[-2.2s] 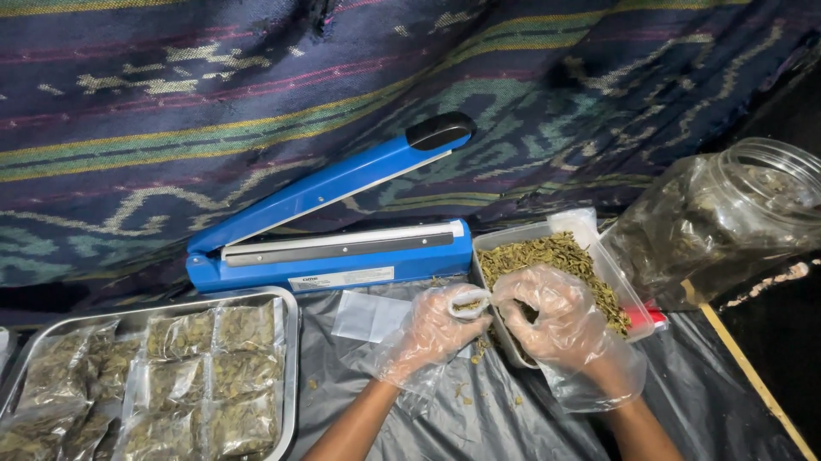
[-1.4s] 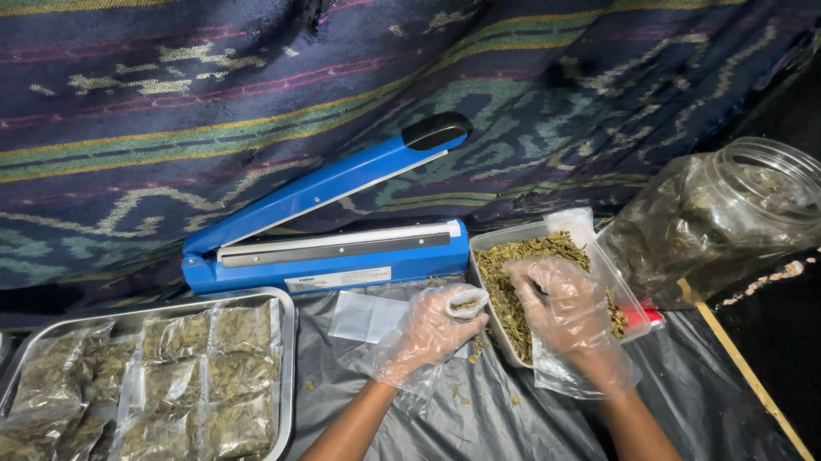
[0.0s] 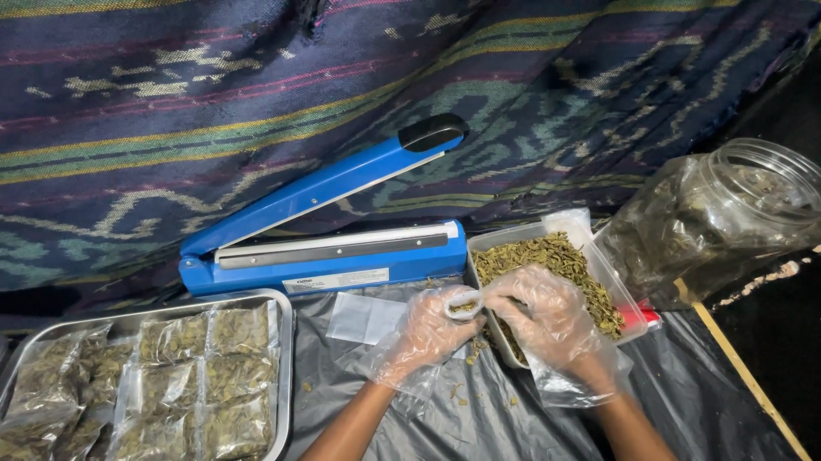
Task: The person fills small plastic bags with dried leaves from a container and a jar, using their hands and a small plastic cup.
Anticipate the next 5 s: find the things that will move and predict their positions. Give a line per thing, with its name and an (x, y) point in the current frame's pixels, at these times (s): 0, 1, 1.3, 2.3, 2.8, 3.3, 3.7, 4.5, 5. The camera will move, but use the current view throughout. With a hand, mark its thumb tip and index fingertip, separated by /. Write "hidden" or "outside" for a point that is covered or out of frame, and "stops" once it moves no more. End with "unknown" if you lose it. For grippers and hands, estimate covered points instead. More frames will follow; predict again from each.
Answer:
right hand: (491, 299)/(488, 300) (488, 298)/(488, 297) (500, 298)/(479, 288) (500, 278)/(497, 275) (494, 294)/(486, 291) (496, 289)/(491, 275) (488, 296)/(485, 274) (491, 301)/(488, 294) (488, 298)/(490, 296)

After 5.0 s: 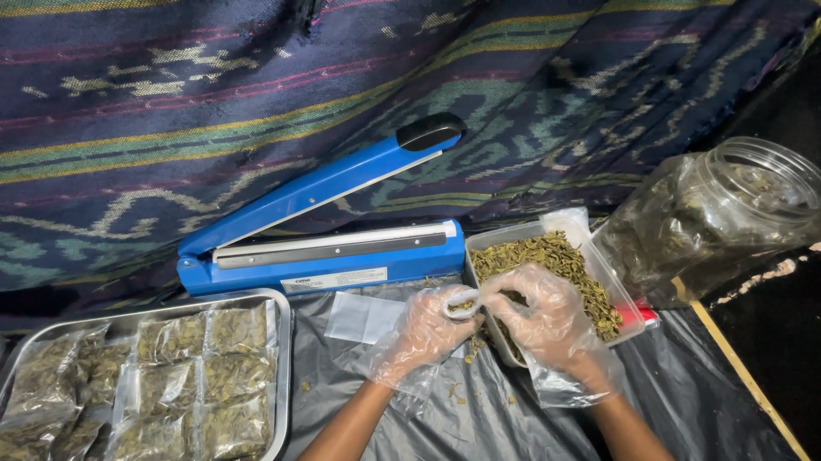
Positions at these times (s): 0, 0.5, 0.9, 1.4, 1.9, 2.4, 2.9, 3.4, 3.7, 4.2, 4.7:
right hand: (487, 297)/(489, 294) (478, 305)/(473, 303) (482, 305)/(480, 301) (486, 294)/(485, 282) (495, 289)/(492, 286) (489, 305)/(485, 303) (489, 310)/(480, 301) (499, 290)/(490, 279) (485, 298)/(487, 288) (498, 284)/(496, 280) (482, 300)/(483, 298)

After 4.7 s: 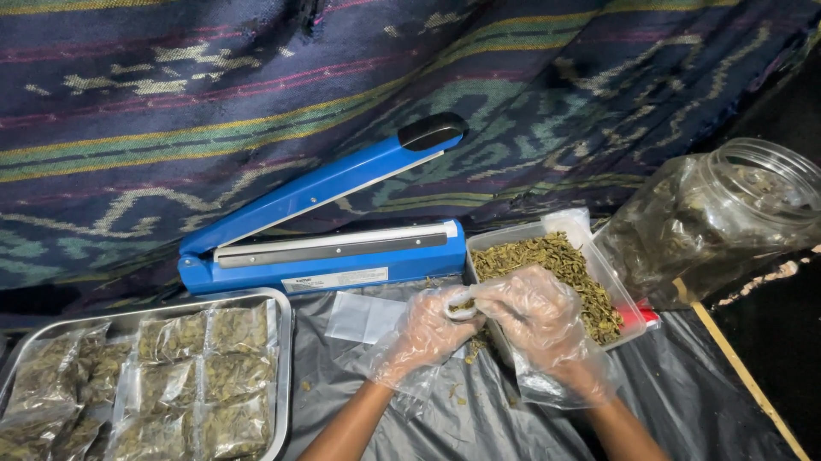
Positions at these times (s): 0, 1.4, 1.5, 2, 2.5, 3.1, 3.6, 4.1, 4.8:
small clear plastic bag with dried leaves: (460, 306) (473, 314) (474, 316) (478, 319) (465, 316) (464, 311) (471, 310) stops
left hand: (486, 315)/(478, 298) (457, 302)/(479, 295) (459, 302)/(481, 305) (471, 328)/(458, 320) (448, 312)/(442, 309) (455, 304)/(443, 310) (455, 305)/(445, 308) (464, 318)/(455, 317) (455, 310)/(440, 315)
right hand: (483, 300)/(484, 298) (489, 300)/(485, 301) (496, 300)/(489, 309) (497, 304)/(486, 314) (480, 317)/(485, 325) (479, 312)/(485, 318) (482, 304)/(478, 300) (489, 305)/(487, 317) (489, 314)/(490, 326)

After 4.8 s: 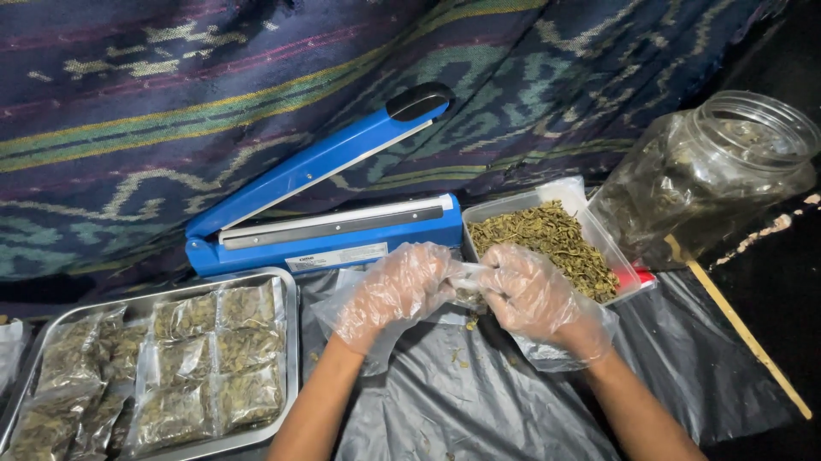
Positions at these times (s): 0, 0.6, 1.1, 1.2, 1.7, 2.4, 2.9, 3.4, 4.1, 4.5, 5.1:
small clear plastic bag with dried leaves: (467, 286) (463, 275) (465, 277) (466, 276) (468, 274) (467, 275) (464, 274) (459, 277) (459, 268) (470, 271) (491, 310)
left hand: (452, 281)/(437, 286) (451, 271)/(437, 280) (454, 266)/(446, 276) (453, 268)/(443, 277) (452, 270)/(443, 280) (453, 272)/(444, 280) (453, 267)/(442, 273) (454, 270)/(446, 272) (498, 294)/(485, 262) (506, 296)/(507, 263) (556, 335)/(526, 292)
right hand: (485, 283)/(486, 294) (477, 274)/(475, 278) (477, 272)/(467, 272) (480, 274)/(471, 277) (481, 275)/(471, 276) (483, 277)/(481, 288) (470, 280)/(472, 275) (478, 277)/(480, 275) (478, 271)/(475, 266) (523, 234)/(518, 203) (546, 173)/(567, 152)

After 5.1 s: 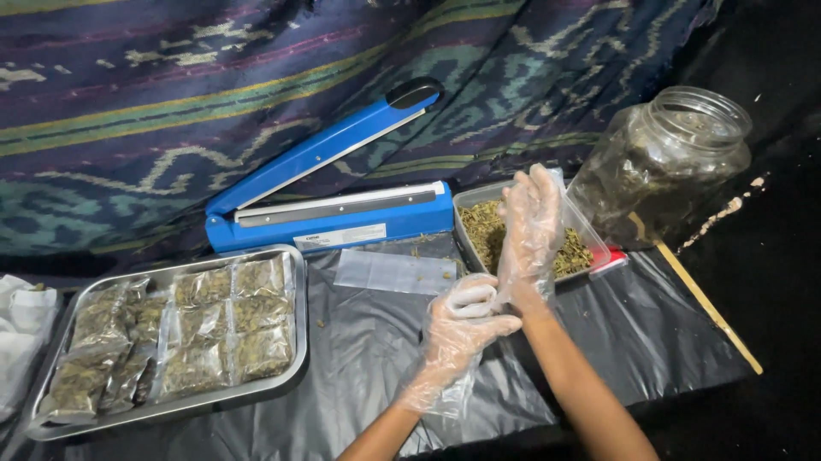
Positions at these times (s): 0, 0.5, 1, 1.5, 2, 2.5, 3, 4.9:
small clear plastic bag with dried leaves: (472, 303) (471, 311) (477, 325) (474, 323) (445, 263) (445, 251) (444, 257) (449, 260)
left hand: (526, 323)/(501, 288) (508, 306)/(502, 298) (512, 313)/(503, 304) (507, 313)/(498, 301) (473, 263)/(468, 251) (455, 254)/(456, 241) (425, 251)/(422, 263) (450, 262)/(465, 258)
right hand: (516, 187)/(536, 169) (521, 177)/(539, 155) (514, 183)/(534, 159) (504, 169)/(517, 152) (470, 248)/(461, 236) (461, 246)/(459, 238) (457, 256)/(444, 246) (455, 257)/(454, 252)

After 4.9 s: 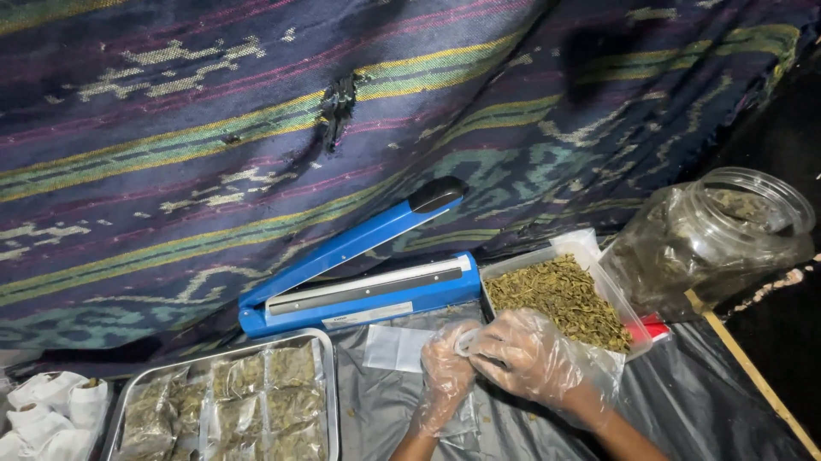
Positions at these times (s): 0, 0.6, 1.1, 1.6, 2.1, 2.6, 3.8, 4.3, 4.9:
small clear plastic bag with dried leaves: (467, 343) (467, 340) (467, 336) (467, 332) (471, 322) stops
left hand: (468, 338)/(483, 331) (474, 336)/(481, 329) (481, 314)/(477, 346) (488, 322)/(478, 326) (500, 335)/(486, 308) (497, 336)/(486, 314) (493, 337)/(487, 317) (494, 336)/(487, 318) (490, 329)/(480, 316)
right hand: (472, 351)/(471, 347) (478, 352)/(477, 347) (482, 346)/(486, 346) (483, 346)/(485, 349) (507, 313)/(502, 303) (506, 323)/(505, 316) (498, 330)/(491, 327) (519, 308)/(502, 298) (506, 320)/(502, 314)

